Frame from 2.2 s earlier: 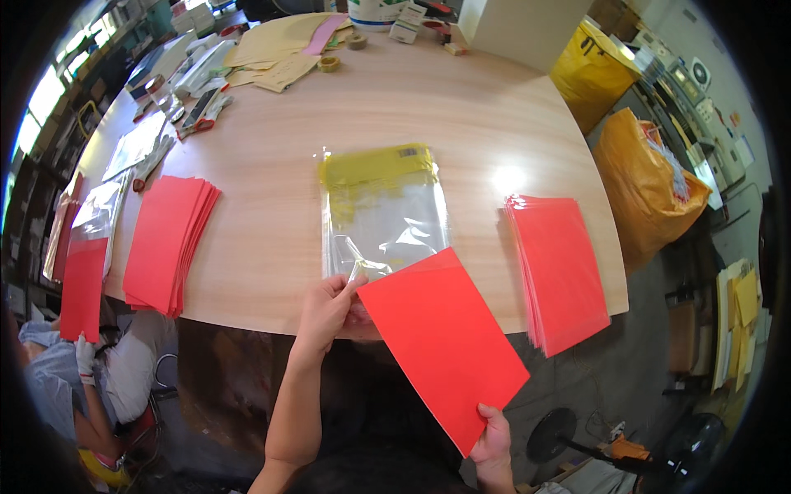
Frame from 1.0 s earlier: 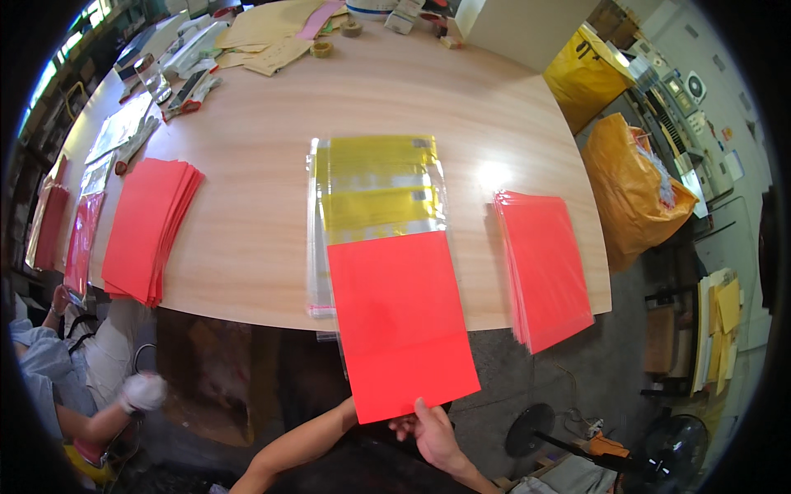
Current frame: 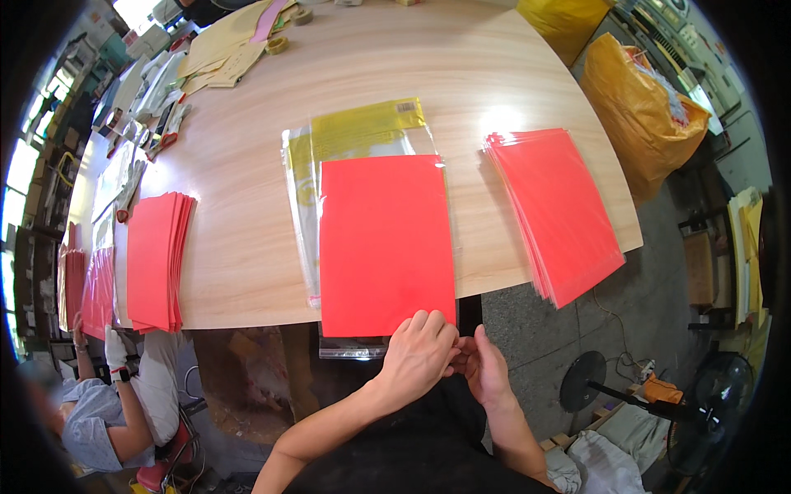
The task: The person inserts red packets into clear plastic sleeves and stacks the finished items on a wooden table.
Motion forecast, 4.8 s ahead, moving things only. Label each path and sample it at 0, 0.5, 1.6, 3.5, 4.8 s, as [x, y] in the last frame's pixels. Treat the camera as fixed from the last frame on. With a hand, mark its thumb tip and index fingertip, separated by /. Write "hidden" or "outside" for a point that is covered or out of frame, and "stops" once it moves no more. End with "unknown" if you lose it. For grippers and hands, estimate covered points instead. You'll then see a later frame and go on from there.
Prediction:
red paper packet: [387, 245] [383, 255] [401, 248] [555, 212] [555, 212]
clear plastic sleeve with yellow print: [387, 251] [384, 259] [401, 248] [555, 212] [555, 212]
red paper packet: hidden hidden hidden [150, 266] [455, 339]
thin adhesive backing strip: [358, 354] [309, 364] hidden hidden hidden
left hand: [454, 347]/[448, 341] [256, 361]/[257, 366] [385, 327]/[404, 333] [176, 329]/[161, 317] [325, 264]/[327, 247]
right hand: [486, 327]/[453, 345] [464, 318]/[454, 346] [454, 313]/[454, 315] [627, 257]/[631, 247] [528, 376]/[516, 354]

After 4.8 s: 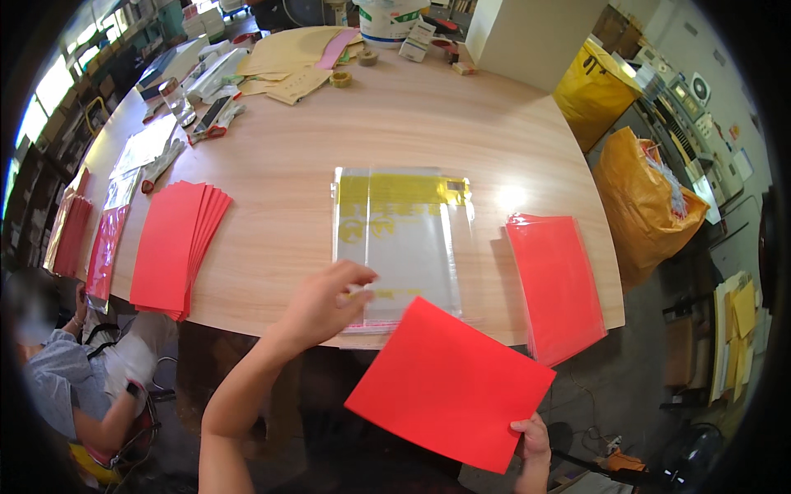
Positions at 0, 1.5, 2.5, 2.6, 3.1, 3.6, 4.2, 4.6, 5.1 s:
red paper packet: [450, 384] [432, 353] [424, 363] [420, 350] [408, 290] [409, 287] [406, 292] [413, 293] [412, 298]
clear plastic sleeve with yellow print: [400, 249] [388, 230] [395, 261] [413, 301] [403, 296] [404, 294] [405, 296] [412, 298] [412, 298]
thin adhesive backing strip: hidden hidden hidden hidden hidden [371, 383] [305, 376] hidden hidden
left hand: [364, 295]/[368, 281] [357, 280]/[355, 281] [434, 376]/[441, 363] [423, 390]/[430, 380] [396, 386]/[404, 386] [457, 384]/[455, 376] [239, 385]/[245, 389] [300, 375]/[290, 365] [350, 371]/[341, 368]
right hand: [511, 424]/[501, 404] [475, 416]/[459, 400] [439, 438]/[434, 425] [428, 427]/[415, 425] [429, 386]/[409, 389] [484, 375]/[450, 383] [459, 359]/[443, 380] [472, 371]/[482, 357] [454, 381]/[462, 378]

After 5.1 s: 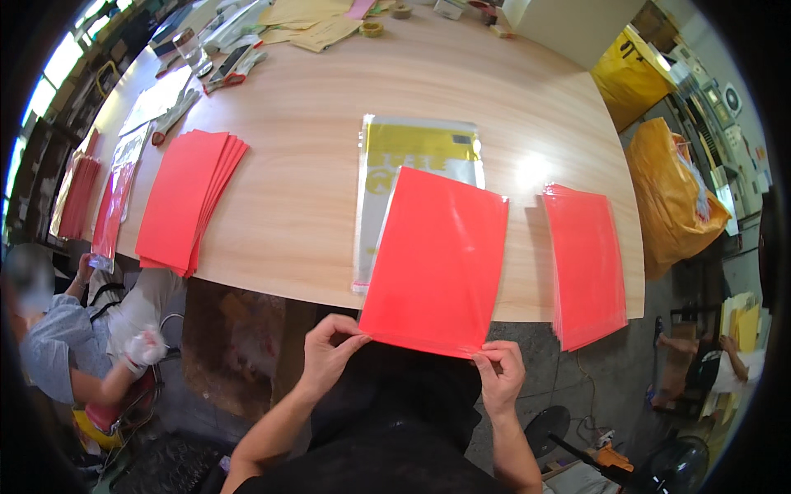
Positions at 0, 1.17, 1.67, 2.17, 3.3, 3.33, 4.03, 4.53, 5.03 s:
red paper packet: [439, 262] [524, 258] [578, 262] [587, 265] stops
clear plastic sleeve with yellow print: [439, 262] [524, 258] [578, 262] [587, 265] stops
red paper packet: hidden hidden hidden hidden [175, 194] [173, 196] [357, 323] [440, 375] [444, 345]
clear plastic sleeve with yellow print: [414, 151] [414, 151] [414, 151] [414, 151] [414, 151] [414, 151] [414, 151] [424, 205] [421, 196]
left hand: [368, 337]/[358, 333] [471, 373]/[468, 367] [473, 367]/[459, 368] [225, 309]/[225, 314] [176, 262]/[173, 262] [176, 263]/[173, 262] [359, 308]/[352, 290] [395, 259]/[394, 248] [364, 240]/[354, 222]
right hand: [476, 355]/[485, 353] [579, 330]/[590, 309] [614, 295]/[615, 284] [654, 316]/[645, 307] [514, 353]/[495, 347] [503, 355]/[487, 349] [408, 376]/[397, 359] [503, 417]/[499, 390] [485, 411]/[480, 386]

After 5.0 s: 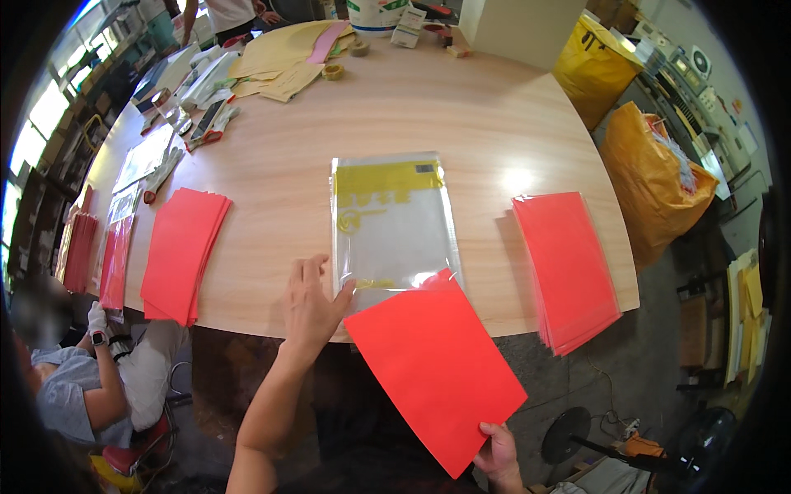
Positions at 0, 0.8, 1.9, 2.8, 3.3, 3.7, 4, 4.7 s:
red paper packet: [435, 367] [453, 352] [447, 379] [440, 387] [433, 341] [413, 305] [414, 290] [393, 279]
clear plastic sleeve with yellow print: [393, 230] [389, 234] [394, 254] [377, 266] [420, 303] [414, 301] [414, 294] [396, 285]
left hand: [342, 279]/[330, 264] [353, 308]/[360, 289] [468, 369]/[468, 350] [462, 375]/[467, 362] [458, 378]/[463, 368] [415, 390]/[424, 383] [414, 400]/[423, 388] [320, 355]/[321, 354]
right hand: [483, 424]/[476, 401] [486, 424]/[484, 409] [478, 444]/[478, 424] [479, 450]/[478, 426] [457, 418]/[452, 402] [432, 384]/[412, 387] [429, 370]/[407, 379] [443, 371]/[438, 380]

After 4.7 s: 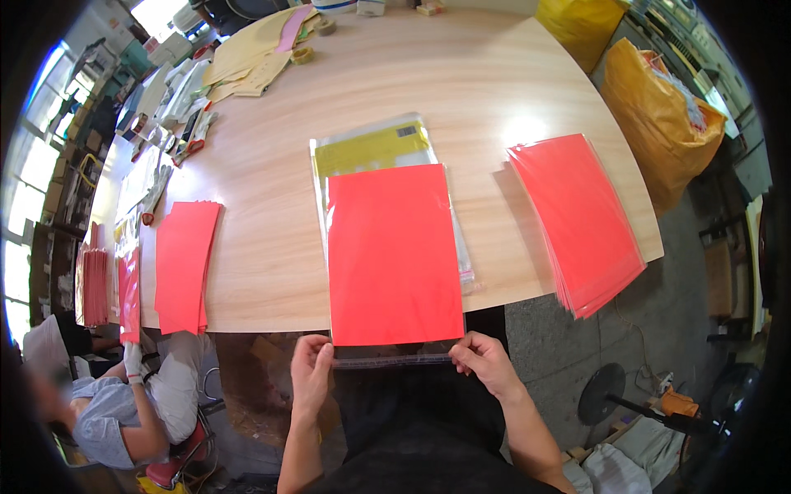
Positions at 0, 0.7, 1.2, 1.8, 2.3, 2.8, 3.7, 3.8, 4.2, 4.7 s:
red paper packet: [393, 254] [397, 257] [391, 268] [374, 272] [396, 278] [396, 286] [583, 216] [580, 222] [588, 221] [588, 221]
clear plastic sleeve with yellow print: [393, 261] [396, 262] [391, 272] [375, 278] [396, 278] [396, 286] [583, 216] [580, 222] [588, 221] [588, 221]
thin adhesive backing strip: [392, 361] [377, 362] [286, 381] hidden hidden hidden hidden hidden hidden hidden
left hand: [328, 343]/[330, 343] [461, 359]/[453, 353] [254, 383]/[260, 387] [353, 359]/[336, 348] [352, 358]/[359, 360] [296, 351]/[329, 352] [545, 345]/[534, 341] [479, 368]/[476, 368] [273, 349]/[272, 348] [214, 320]/[198, 315]
right hand: [457, 346]/[453, 356] [493, 333]/[452, 352] [467, 330]/[445, 348] [473, 353]/[473, 332] [461, 343]/[471, 338] [460, 342]/[455, 338] [627, 252]/[630, 225] [625, 260]/[627, 233] [666, 258]/[671, 247] [541, 338]/[529, 334]

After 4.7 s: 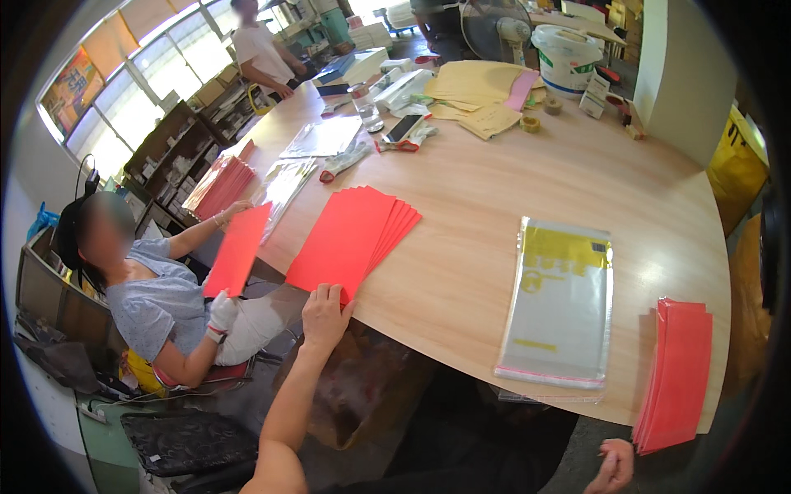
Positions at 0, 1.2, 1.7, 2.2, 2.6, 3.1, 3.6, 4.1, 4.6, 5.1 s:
red paper packet: [337, 243] [552, 433] [529, 446] [548, 424] [557, 420] [570, 412] [572, 405] [550, 430] [548, 357] [540, 346]
clear plastic sleeve with yellow print: [557, 304] [557, 304] [566, 303] [568, 296] [559, 297] [552, 296] [542, 298] [555, 329] [546, 358] [541, 352]
left hand: [352, 303]/[339, 290] [524, 343]/[528, 336] [533, 344]/[534, 337] [509, 333]/[502, 318] [514, 351]/[519, 358] [501, 354]/[502, 369] [515, 386]/[523, 386] [561, 440]/[570, 432] [506, 432]/[514, 428] [524, 465]/[527, 461]
right hand: [616, 450]/[608, 445] [580, 488]/[589, 461] outside/[566, 477] [546, 489]/[549, 470] [553, 490]/[568, 467] [569, 485]/[590, 458] [563, 477]/[581, 454] [540, 492]/[549, 478] [538, 440]/[519, 436] [585, 440]/[559, 438]

